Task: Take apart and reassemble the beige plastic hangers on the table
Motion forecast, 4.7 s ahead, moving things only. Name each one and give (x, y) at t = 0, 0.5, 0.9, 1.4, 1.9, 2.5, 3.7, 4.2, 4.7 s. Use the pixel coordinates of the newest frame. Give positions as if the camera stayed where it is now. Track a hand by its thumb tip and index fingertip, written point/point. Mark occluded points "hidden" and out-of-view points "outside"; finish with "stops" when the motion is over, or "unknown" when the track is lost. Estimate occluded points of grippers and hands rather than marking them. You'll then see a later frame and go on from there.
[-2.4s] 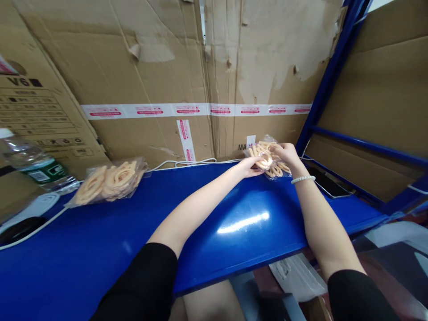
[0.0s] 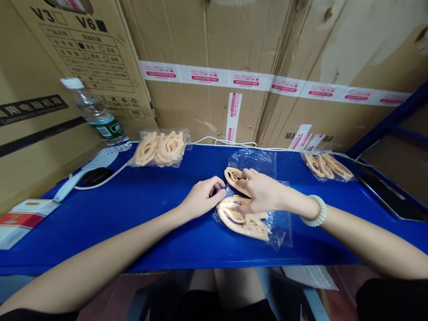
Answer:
clear plastic bag: (259, 203) (259, 203) (259, 206) (260, 206) (259, 205) (259, 205) (221, 159) (162, 136) (166, 133)
bunch of folded beige hangers: (243, 203) (243, 204) (243, 204) (244, 204) (241, 204) (242, 206) (310, 138) (252, 164) hidden
left hand: (224, 190)/(225, 189) (223, 192)/(224, 191) (230, 198)/(239, 193) (230, 199)/(238, 194) (228, 195)/(235, 190) (227, 193)/(229, 192) (195, 152)/(194, 141) (130, 135)/(128, 129) (138, 129)/(134, 124)
right hand: (236, 210)/(240, 192) (238, 203)/(243, 190) (247, 209)/(241, 190) (243, 212)/(239, 187) (236, 206)/(239, 183) (238, 201)/(239, 187) (316, 136)/(326, 145) (251, 157)/(251, 151) unknown

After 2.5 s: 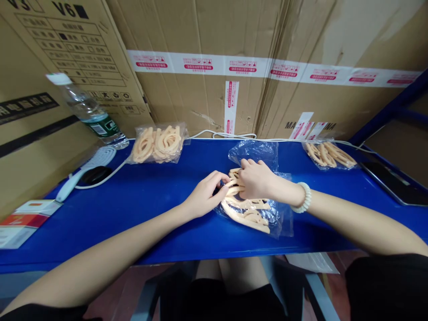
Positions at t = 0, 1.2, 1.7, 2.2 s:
clear plastic bag: (261, 196) (220, 152) (159, 131) (162, 128)
bunch of folded beige hangers: (243, 198) (313, 125) (252, 156) hidden
left hand: (228, 186)/(230, 184) (192, 145)/(191, 134) (126, 131)/(123, 125) (133, 124)/(128, 119)
right hand: (240, 193)/(240, 180) (319, 121)/(330, 130) (251, 149)/(251, 143) unknown

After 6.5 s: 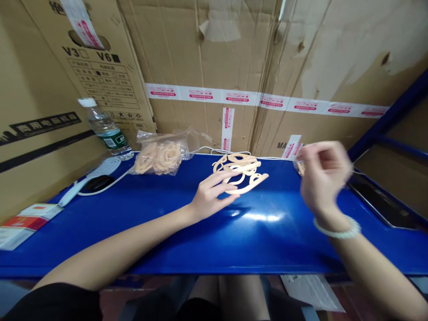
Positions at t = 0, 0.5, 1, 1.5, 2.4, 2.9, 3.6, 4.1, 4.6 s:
beige folding hanger: (243, 183) (240, 187) (235, 187) (229, 186) (225, 214) (224, 218) (220, 206) (221, 197) (223, 200)
small beige hanger end piece: hidden hidden hidden (266, 172) (262, 193) (260, 205) (264, 173) (273, 184) (264, 176)
left hand: (237, 193)/(238, 190) (235, 201)/(238, 194) (229, 190)/(231, 189) (228, 185)/(228, 191) (238, 198)/(233, 209) (235, 202)/(229, 211) (234, 191)/(234, 205) (228, 187)/(231, 183) (229, 191)/(232, 185)
right hand: (301, 151)/(301, 152) (250, 186)/(251, 190) (251, 186)/(252, 190) (255, 180)/(259, 180) (250, 195)/(241, 196) (248, 202)/(241, 206) (268, 176)/(262, 177) (276, 186)/(271, 179) (241, 215)/(231, 213)

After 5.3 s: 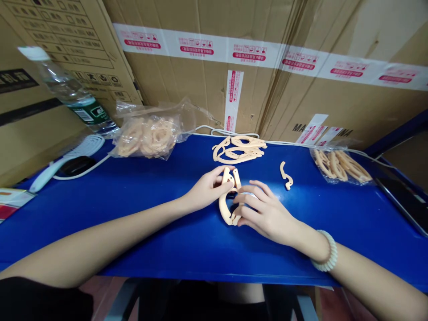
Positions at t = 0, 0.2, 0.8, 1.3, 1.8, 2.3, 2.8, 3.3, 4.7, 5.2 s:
beige folding hanger: (227, 196) (233, 191) (228, 182) (228, 185) (219, 178) (221, 178) (221, 179) (222, 178) (228, 182) (231, 194)
curved beige hanger arm: hidden hidden (263, 189) (267, 193) (280, 186) (272, 172) (273, 175) (273, 170) stops
small beige hanger end piece: hidden hidden hidden hidden hidden hidden hidden hidden (263, 186) (262, 209)
left hand: (237, 185)/(237, 170) (239, 189)/(242, 185) (236, 177)/(233, 178) (236, 177)/(232, 184) (226, 163)/(221, 174) (227, 166)/(222, 176) (227, 166)/(223, 176) (228, 167)/(224, 176) (231, 179)/(236, 182) (236, 193)/(237, 192)
right hand: (237, 219)/(237, 216) (239, 211)/(239, 209) (247, 196)/(247, 199) (252, 197)/(251, 206) (257, 195)/(257, 202) (278, 179)/(271, 186) (289, 180)/(284, 177) (272, 188)/(271, 187) (263, 181)/(257, 178) (251, 194)/(246, 204)

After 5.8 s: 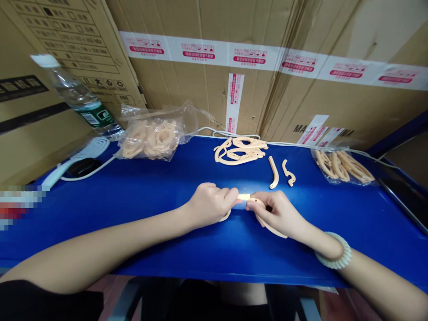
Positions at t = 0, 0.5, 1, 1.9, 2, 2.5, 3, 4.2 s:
beige folding hanger: (231, 199) (226, 196) (215, 189) (221, 187) (223, 186) (225, 187) (227, 188) (232, 182)
small beige hanger end piece: (267, 221) (259, 194) (286, 167) (283, 172) stops
beige hanger hook: (225, 215) (225, 213) (224, 197) (232, 191) (234, 187) (252, 184) (261, 187) (254, 180)
left hand: (241, 198)/(226, 206) (237, 190)/(227, 199) (228, 173)/(226, 179) (233, 175)/(226, 176) (232, 174)/(224, 176) (232, 172)/(227, 172) (241, 203)/(246, 197) (239, 206)/(245, 209)
right hand: (245, 202)/(255, 218) (256, 195)/(259, 207) (295, 166)/(281, 164) (241, 219)/(232, 202) (239, 221)/(230, 204) (244, 204)/(241, 201) (244, 205)/(248, 203) (254, 190)/(249, 188)

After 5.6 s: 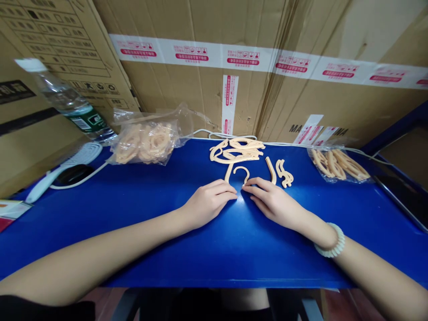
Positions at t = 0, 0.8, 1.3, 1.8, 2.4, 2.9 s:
left hand: (231, 196)/(239, 199) (229, 196)/(236, 196) (230, 197)/(236, 196) (217, 168)/(217, 158) (217, 161)/(211, 156) (227, 157)/(225, 148)
right hand: (253, 196)/(240, 191) (269, 187)/(268, 183) (287, 184)/(283, 174) (284, 175)/(286, 170) (283, 176)/(282, 174) (275, 172)/(275, 164)

